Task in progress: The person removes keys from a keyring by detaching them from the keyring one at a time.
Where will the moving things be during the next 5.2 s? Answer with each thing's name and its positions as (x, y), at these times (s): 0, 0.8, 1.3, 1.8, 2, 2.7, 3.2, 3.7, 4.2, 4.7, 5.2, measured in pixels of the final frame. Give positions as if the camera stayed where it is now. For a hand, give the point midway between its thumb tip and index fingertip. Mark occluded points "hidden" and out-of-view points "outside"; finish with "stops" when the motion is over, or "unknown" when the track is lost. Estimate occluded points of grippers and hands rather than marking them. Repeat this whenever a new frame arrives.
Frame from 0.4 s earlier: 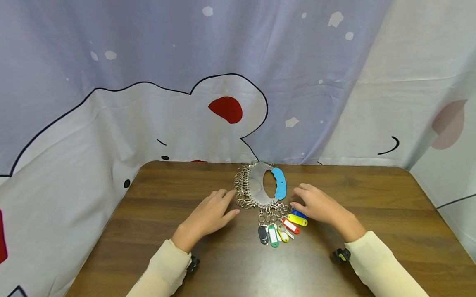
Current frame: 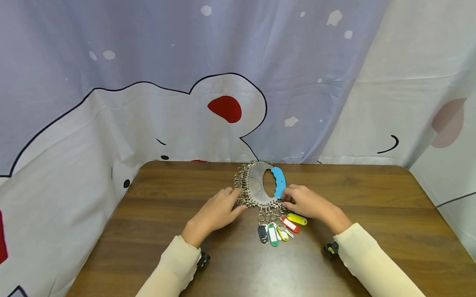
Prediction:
left hand: (242, 196) (258, 198) (268, 200) stops

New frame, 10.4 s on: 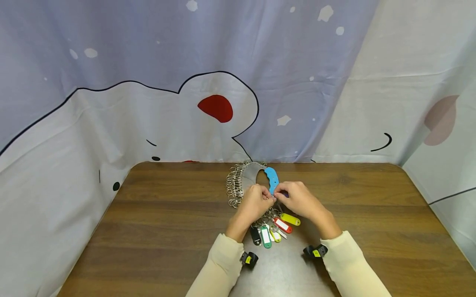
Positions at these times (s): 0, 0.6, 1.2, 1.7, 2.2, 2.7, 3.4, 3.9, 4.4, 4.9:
left hand: (269, 199) (269, 200) (270, 199) (267, 200) (269, 200) (269, 198) (269, 199) (272, 201) (274, 203) (274, 206)
right hand: (271, 194) (271, 195) (271, 195) (270, 195) (271, 194) (270, 194) (270, 193) (273, 189) (275, 187) (281, 184)

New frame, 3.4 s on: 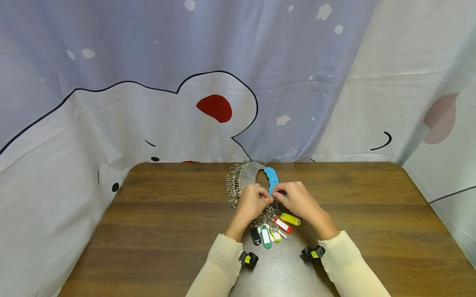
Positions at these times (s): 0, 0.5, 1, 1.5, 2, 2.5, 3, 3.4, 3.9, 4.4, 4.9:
key with blue tag: (283, 193) (286, 190) (286, 192) (285, 190) (287, 191) (292, 187) (305, 176) (318, 169) (329, 166) (340, 164) (332, 169)
left hand: (269, 199) (271, 201) (274, 203) (274, 206) (276, 206) (274, 197) (272, 193) (268, 194) (263, 200) (261, 209) (258, 214)
right hand: (269, 193) (273, 189) (275, 187) (281, 184) (284, 182) (288, 179) (304, 169) (315, 162) (325, 159) (334, 159) (328, 161)

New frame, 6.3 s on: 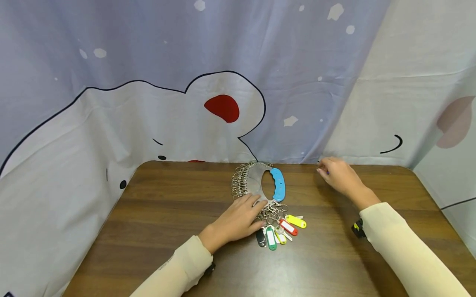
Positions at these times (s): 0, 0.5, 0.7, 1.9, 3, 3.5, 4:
key with yellow tag: (296, 221) (296, 221) (296, 221) (292, 223) (289, 214) stops
left hand: (263, 210) (265, 204) (266, 203) (273, 203) (277, 204) (276, 201) (275, 199)
right hand: (314, 169) (291, 188) (286, 197) (284, 210) (280, 203) stops

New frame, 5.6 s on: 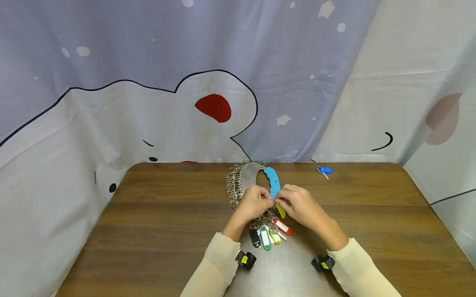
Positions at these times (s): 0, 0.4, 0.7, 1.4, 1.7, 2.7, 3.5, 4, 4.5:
key with yellow tag: (280, 210) (280, 209) (281, 209) (283, 211) (283, 211) (283, 210) (284, 207) (288, 201) (293, 195)
left hand: (268, 202) (268, 204) (270, 204) (271, 204) (271, 204) (272, 205) (273, 206) (276, 211) (276, 209)

